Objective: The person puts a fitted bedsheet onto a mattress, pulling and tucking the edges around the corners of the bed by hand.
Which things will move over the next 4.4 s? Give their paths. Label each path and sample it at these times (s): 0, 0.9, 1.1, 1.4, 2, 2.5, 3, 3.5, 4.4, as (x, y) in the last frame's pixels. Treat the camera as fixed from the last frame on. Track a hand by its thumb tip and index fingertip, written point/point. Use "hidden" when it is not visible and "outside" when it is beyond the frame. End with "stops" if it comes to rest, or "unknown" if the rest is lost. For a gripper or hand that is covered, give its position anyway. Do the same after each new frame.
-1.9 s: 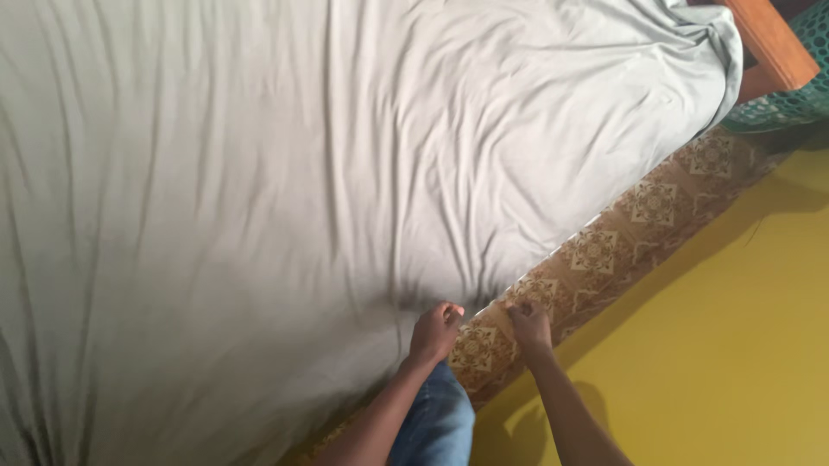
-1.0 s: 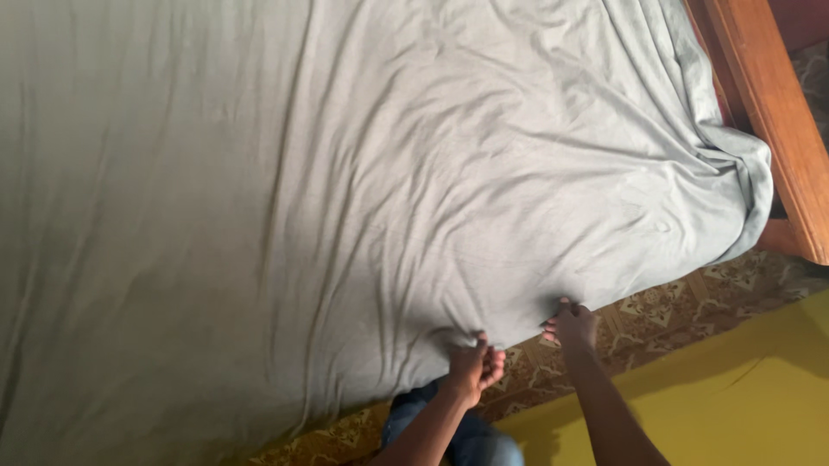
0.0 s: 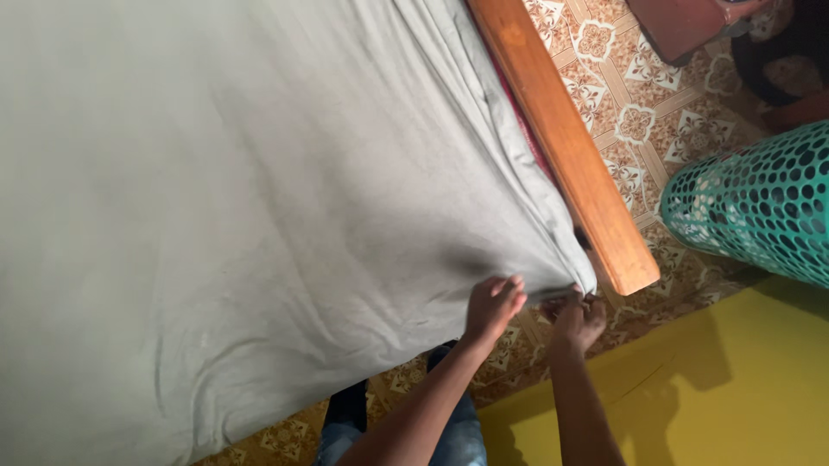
light gray fitted bedsheet: (259, 201) (279, 194) (271, 195) (272, 213) (315, 193) (320, 126) (303, 143) (288, 156) (297, 165)
left hand: (520, 280)/(518, 299) (517, 220)/(519, 221) (529, 223)/(531, 227) (558, 242)/(544, 236) (544, 266)/(540, 263) (578, 259)/(572, 262) (508, 292)/(520, 292) (454, 320)/(462, 310) (432, 320)/(445, 321)
right hand: (578, 286)/(592, 285) (611, 266)/(608, 267) (589, 223)/(587, 221) (523, 211)/(516, 204) (533, 184)/(528, 182) (553, 180)/(542, 174) (530, 169)/(527, 148) (525, 152)/(528, 128) (529, 129)/(534, 110)

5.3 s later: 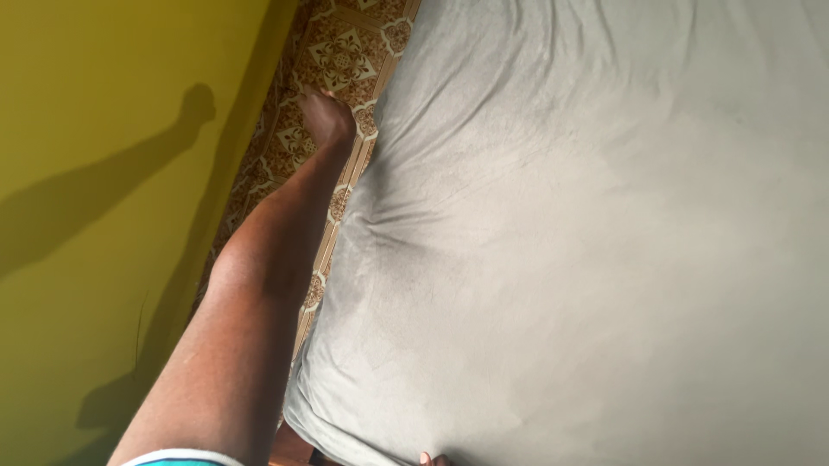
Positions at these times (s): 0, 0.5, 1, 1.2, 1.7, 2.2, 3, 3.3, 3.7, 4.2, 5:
light gray fitted bedsheet: (577, 250) (576, 245) (584, 265) (587, 224) (629, 232) (644, 222) (697, 211) (749, 221) outside outside outside
left hand: (337, 98)/(345, 100) (352, 100)/(348, 106) (384, 372)/(383, 376) (380, 351)/(372, 355) (591, 352)/(568, 341) (597, 348)/(582, 344) (582, 339)/(563, 332) (647, 334)/(632, 337) outside outside outside

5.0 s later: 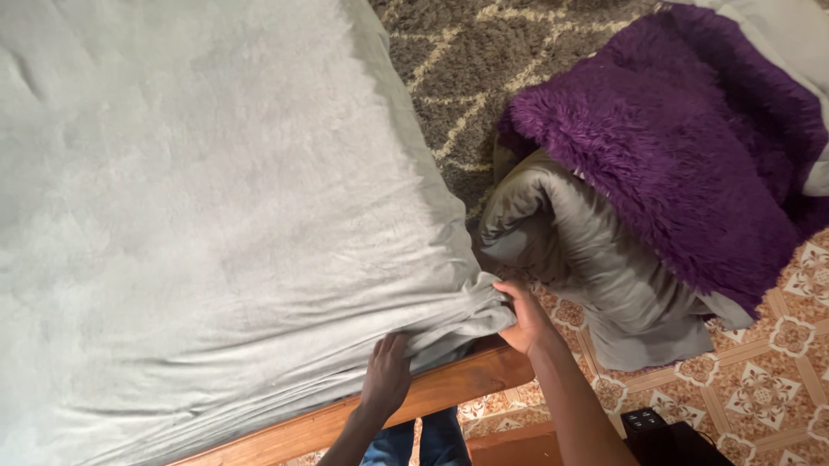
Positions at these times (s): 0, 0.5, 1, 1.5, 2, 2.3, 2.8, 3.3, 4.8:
light gray fitted bedsheet: (220, 214) (222, 223) (231, 233) (235, 241) (237, 244) (234, 242) (217, 248) (180, 254) (236, 220)
left hand: (404, 361)/(407, 341) (443, 370)/(436, 338) (494, 351)/(502, 322) (497, 341)/(493, 329) (363, 366)/(357, 349) (363, 373)/(358, 373) (366, 356)/(359, 354) (402, 360)/(401, 363) (486, 303)/(479, 307)
right hand: (497, 282)/(488, 283) (480, 295)/(486, 296) (544, 250)/(550, 249) (498, 303)/(511, 323) (525, 311)/(534, 299) (545, 305)/(554, 290) (487, 297)/(499, 295) (473, 294)/(483, 295) (556, 268)/(551, 268)

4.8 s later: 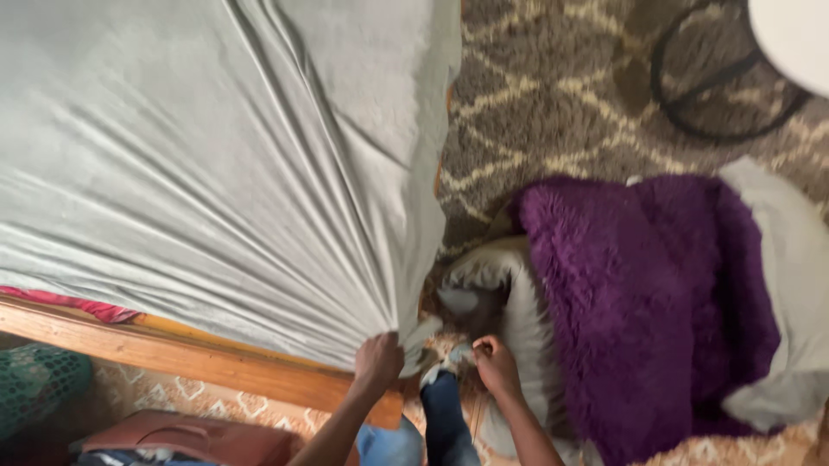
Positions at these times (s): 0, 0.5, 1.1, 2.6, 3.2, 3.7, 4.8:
light gray fitted bedsheet: (233, 162) (231, 153) (247, 151) (267, 227) (287, 229) (293, 235) (264, 190)
left hand: (400, 345)/(394, 344) (408, 329)/(404, 330) (284, 314)/(251, 345) (331, 392)/(352, 387) (401, 390)/(411, 387) (402, 379)/(395, 378) (376, 352)/(371, 330)
right hand: (475, 349)/(473, 346) (451, 305)/(454, 305) (396, 290)/(407, 292) (402, 382)/(389, 340) (456, 370)/(436, 355) (416, 334)/(415, 339) (421, 333)/(425, 345)

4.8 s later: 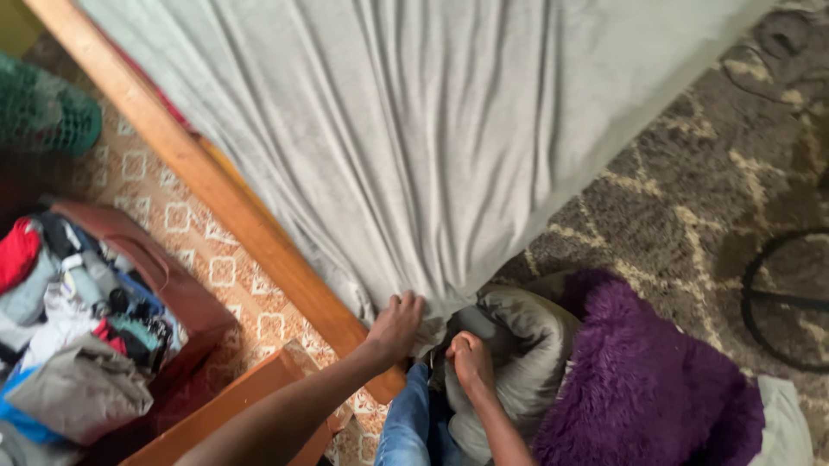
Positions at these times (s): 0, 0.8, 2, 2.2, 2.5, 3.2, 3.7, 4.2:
light gray fitted bedsheet: (427, 123) (421, 72) (513, 8) (519, 22) (549, 51) (579, 3) outside outside
left hand: (411, 329)/(418, 307) (387, 328)/(387, 324) (614, 186)/(619, 197) (615, 198)/(626, 208) (619, 195)/(625, 201) (725, 40)/(732, 45) (777, 70)/(786, 76) (825, 28)/outside
right hand: (457, 339)/(453, 352) (568, 280)/(553, 290) (710, 147)/(697, 158) (707, 182)/(702, 192) (751, 128)/(742, 135) outside outside outside

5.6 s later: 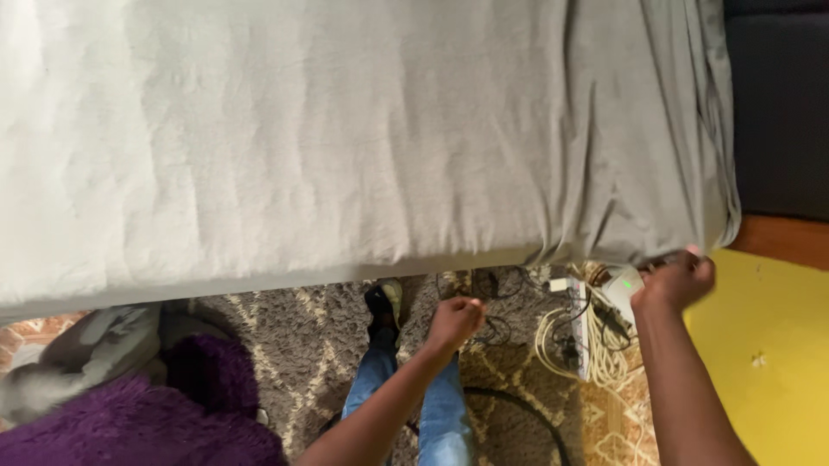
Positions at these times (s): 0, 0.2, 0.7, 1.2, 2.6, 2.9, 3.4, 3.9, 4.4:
light gray fitted bedsheet: (363, 136) (363, 143) (386, 145) (369, 151) outside outside outside outside outside
left hand: (474, 299)/(479, 316) (499, 292)/(502, 309) (520, 282)/(524, 293) (481, 252)/(490, 263) (80, 424)/(103, 408) outside/(21, 384) outside outside outside
right hand: (688, 245)/(682, 249) (705, 224)/(698, 229) (773, 255)/(773, 247) (650, 251)/(651, 246) (135, 369)/(136, 373) (50, 361)/(57, 364) outside outside outside

